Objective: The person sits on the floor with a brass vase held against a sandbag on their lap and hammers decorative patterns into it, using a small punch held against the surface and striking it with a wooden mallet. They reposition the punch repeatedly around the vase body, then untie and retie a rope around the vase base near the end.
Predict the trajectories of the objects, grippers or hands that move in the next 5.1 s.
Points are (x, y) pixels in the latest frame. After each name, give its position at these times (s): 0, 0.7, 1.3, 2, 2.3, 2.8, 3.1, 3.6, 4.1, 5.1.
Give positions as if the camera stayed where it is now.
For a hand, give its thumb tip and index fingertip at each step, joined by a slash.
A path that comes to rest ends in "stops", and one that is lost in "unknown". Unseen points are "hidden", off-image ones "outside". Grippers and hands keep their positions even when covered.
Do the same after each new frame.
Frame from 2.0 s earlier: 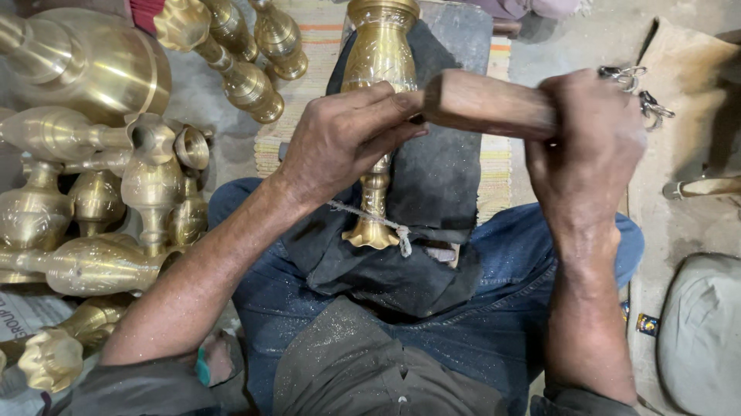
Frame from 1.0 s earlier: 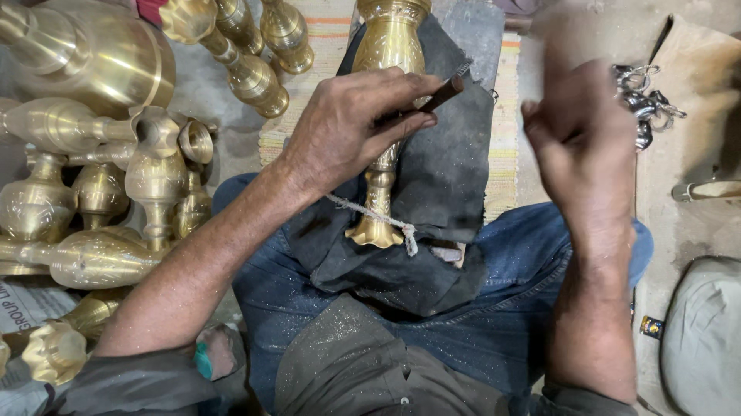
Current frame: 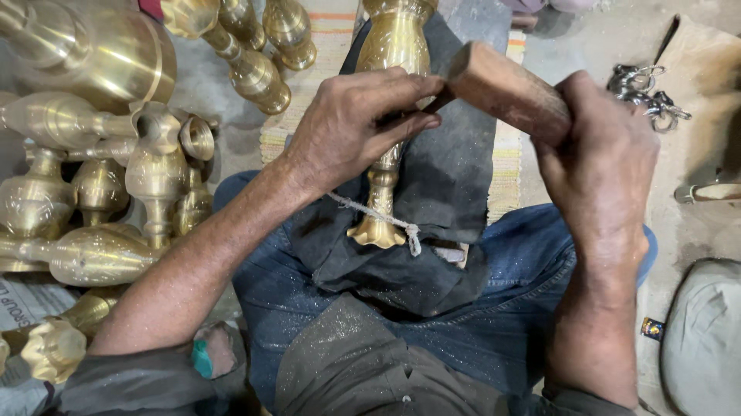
wooden mallet: (527, 102) (542, 96) (521, 109) (525, 113) (587, 96) (597, 88) (512, 119) (513, 121) (528, 44) (499, 38)
small metal punch: (438, 102) (442, 101) (432, 115) (433, 115) (435, 115) (434, 118) (422, 126) (415, 129) (294, 102) (388, 85)
left hand: (432, 128)/(439, 87) (430, 132)/(439, 90) (422, 142)/(436, 100) (421, 143)/(435, 99) (416, 149)/(434, 104) (417, 148)/(432, 107) (410, 152)/(430, 111) (404, 153)/(421, 116) (326, 101)/(324, 73) (400, 114)/(395, 71)
right hand: (542, 124)/(562, 115) (550, 121)/(574, 110) (537, 118)/(553, 120) (539, 118)/(558, 118) (531, 115)/(560, 108) (533, 119)/(549, 124) (537, 141)/(543, 125) (539, 136)/(543, 117) (465, 92)/(538, 6) (475, 71)/(513, 15)

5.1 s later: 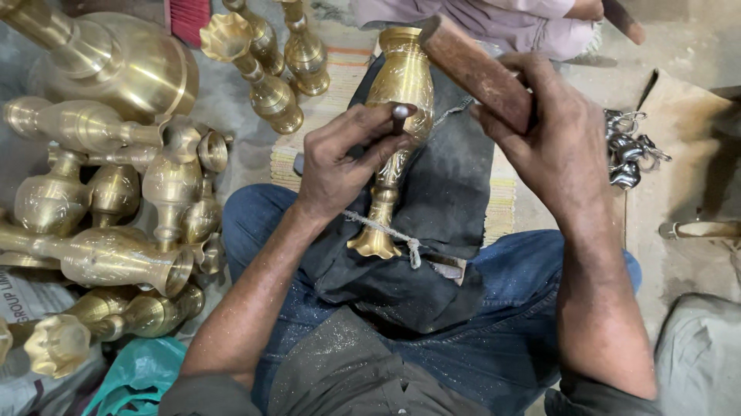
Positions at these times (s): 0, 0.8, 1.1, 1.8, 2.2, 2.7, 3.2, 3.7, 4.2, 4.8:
wooden mallet: (492, 87) (497, 99) (524, 74) (485, 106) (544, 32) (486, 90) (491, 104) (521, 78) (479, 117) (503, 100)
small metal punch: (397, 119) (397, 124) (399, 115) (378, 150) (407, 140) (402, 154) (405, 146) (408, 137) hidden hidden
left hand: (406, 144)/(404, 108) (404, 141)/(395, 105) (406, 141)/(397, 106) (407, 147)/(400, 124) (412, 151)/(407, 123) (403, 164)/(392, 143) (411, 149)/(403, 124) (406, 158)/(397, 136) (407, 156)/(402, 128) (409, 159)/(402, 137)
right hand: (471, 111)/(504, 69) (538, 111)/(551, 90) (538, 106)/(549, 92) (516, 107)/(524, 78) (557, 69)/(566, 39) (526, 89)/(521, 70) (512, 96)/(509, 69) (533, 103)/(528, 88) (529, 110)/(518, 87) (547, 64)/(524, 31)

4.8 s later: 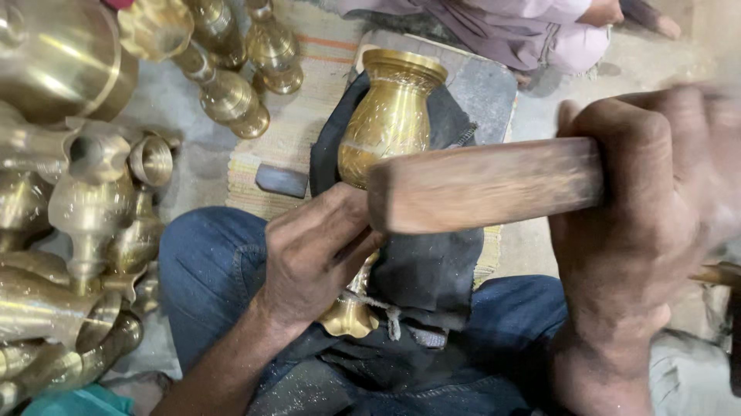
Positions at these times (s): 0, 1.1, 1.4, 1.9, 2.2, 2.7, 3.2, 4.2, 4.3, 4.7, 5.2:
wooden mallet: (521, 181) (483, 179) (514, 197) (528, 139) (486, 174) (498, 183) (526, 159) (484, 198) (488, 178) (499, 169) (448, 121)
small metal punch: hidden hidden hidden (389, 193) (389, 198) (389, 205) (390, 212) (386, 215) (386, 215) (375, 226) (358, 186)
engraved brass vase: (382, 141) (382, 141) (382, 141) (382, 141) (382, 141) (382, 141) (382, 141) (382, 141) (382, 141) (382, 141) (380, 176)
left hand: (388, 229)/(381, 204) (382, 230)/(373, 205) (388, 233)/(382, 204) (391, 219)/(386, 190) (397, 226)/(395, 196) (395, 226)/(387, 196) (396, 234)/(391, 203) (394, 235)/(382, 212) (390, 236)/(379, 216) (381, 241)/(371, 219) (371, 219)/(363, 173)
right hand: (584, 139)/(566, 102) (512, 155)/(519, 131) (510, 162)/(529, 142) (519, 159)/(563, 144) (527, 174)/(552, 159) (514, 165)/(552, 159) (504, 175)/(557, 145) (512, 183)/(545, 175) (501, 199)/(538, 168) (485, 185)/(532, 153) (410, 186)/(425, 73)

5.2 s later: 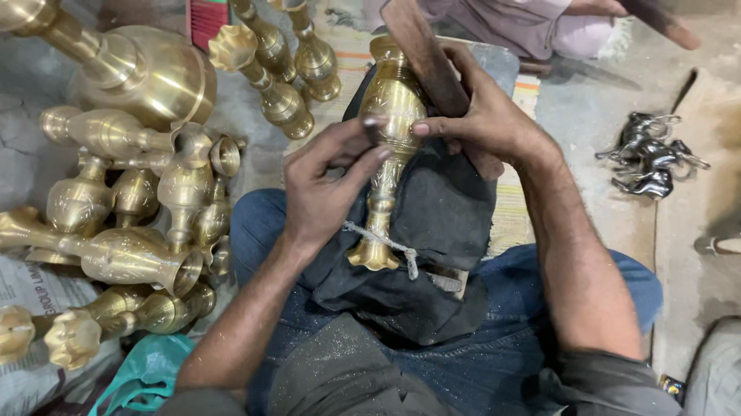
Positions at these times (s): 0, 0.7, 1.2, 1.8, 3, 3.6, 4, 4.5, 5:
wooden mallet: (443, 83) (544, 101) (512, 112) (532, 93) (548, 92) (492, 122) (488, 122) (538, 99) (543, 102)
small metal punch: (370, 129) (420, 139) (422, 131) (419, 137) (427, 131) (427, 136) (427, 139) (427, 143) (426, 147)
engraved brass vase: (391, 129) (388, 108) stops
left hand: (382, 155)/(374, 119) (412, 165)/(421, 124) (411, 160)/(416, 126) (409, 165)/(419, 128) (412, 162)/(419, 125) (411, 166)/(419, 134) (413, 168)/(422, 131) (409, 172)/(421, 139) (407, 178)/(418, 146)
right hand: (414, 134)/(425, 51) (496, 112)/(535, 83) (526, 125)/(544, 104) (511, 121)/(530, 99) (506, 120)/(547, 68) (515, 127)/(532, 106) (514, 125)/(520, 116) (498, 112)/(525, 87) (492, 132)/(513, 119)

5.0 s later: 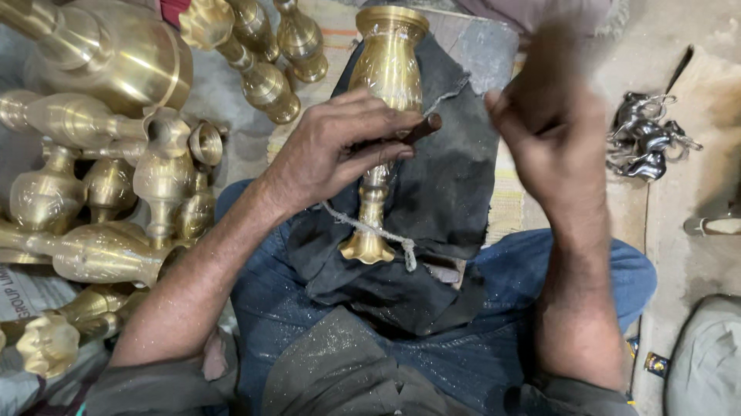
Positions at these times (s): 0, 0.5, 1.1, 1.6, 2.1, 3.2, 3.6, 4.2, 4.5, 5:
wooden mallet: (549, 79) (475, 114) (546, 80) (463, 126) (466, 132) (402, 33) (418, 55) (429, 398) stops
small metal punch: (423, 129) (417, 133) (411, 137) hidden hidden (298, 113) (288, 123) (328, 201) (337, 198) (343, 163)
engraved brass vase: (386, 88) (386, 88) (386, 88) (386, 88) (386, 88) (332, 94) (319, 103) (371, 165) stops
knotted rope: (386, 235) (386, 235) (386, 235) (386, 235) (386, 235) (386, 235) (386, 235) (386, 235) (386, 235) (406, 198)
left hand: (403, 163)/(414, 128) (401, 162)/(410, 134) (394, 166)/(411, 126) (388, 166)/(401, 135) (380, 172)/(392, 146) (314, 118)/(305, 102) (307, 121)/(297, 103) (342, 212)/(338, 190) (345, 207)/(339, 187) (348, 171)/(342, 150)
right hand: (494, 112)/(516, 97) (500, 120)/(509, 97) (488, 104)/(511, 95) (496, 120)/(498, 95) (497, 123)/(501, 110) (399, 129)/(424, 6) (415, 126)/(456, 17) (432, 362)/(440, 324) (465, 261)/(487, 230) (506, 215)/(502, 206)

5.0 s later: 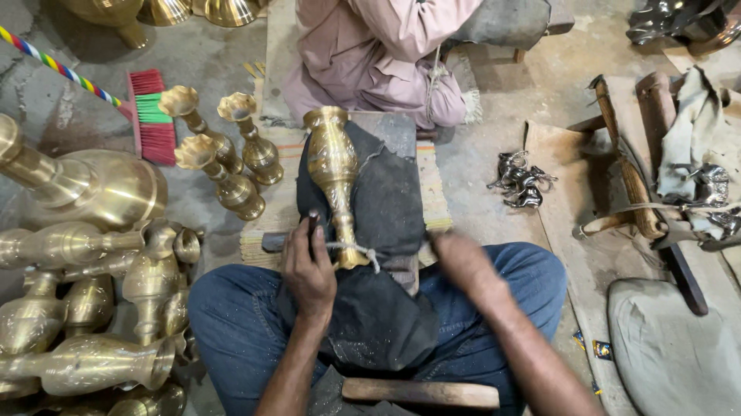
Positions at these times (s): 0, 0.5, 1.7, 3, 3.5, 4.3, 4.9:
knotted rope: (361, 250) (396, 233) (392, 233) (373, 230) stops
right hand: (434, 245)/(430, 241) (482, 240)/(483, 237) (455, 270)/(456, 262) (421, 215)/(419, 208) (443, 237)/(451, 226) (435, 248)/(441, 238) (445, 235)/(449, 228)

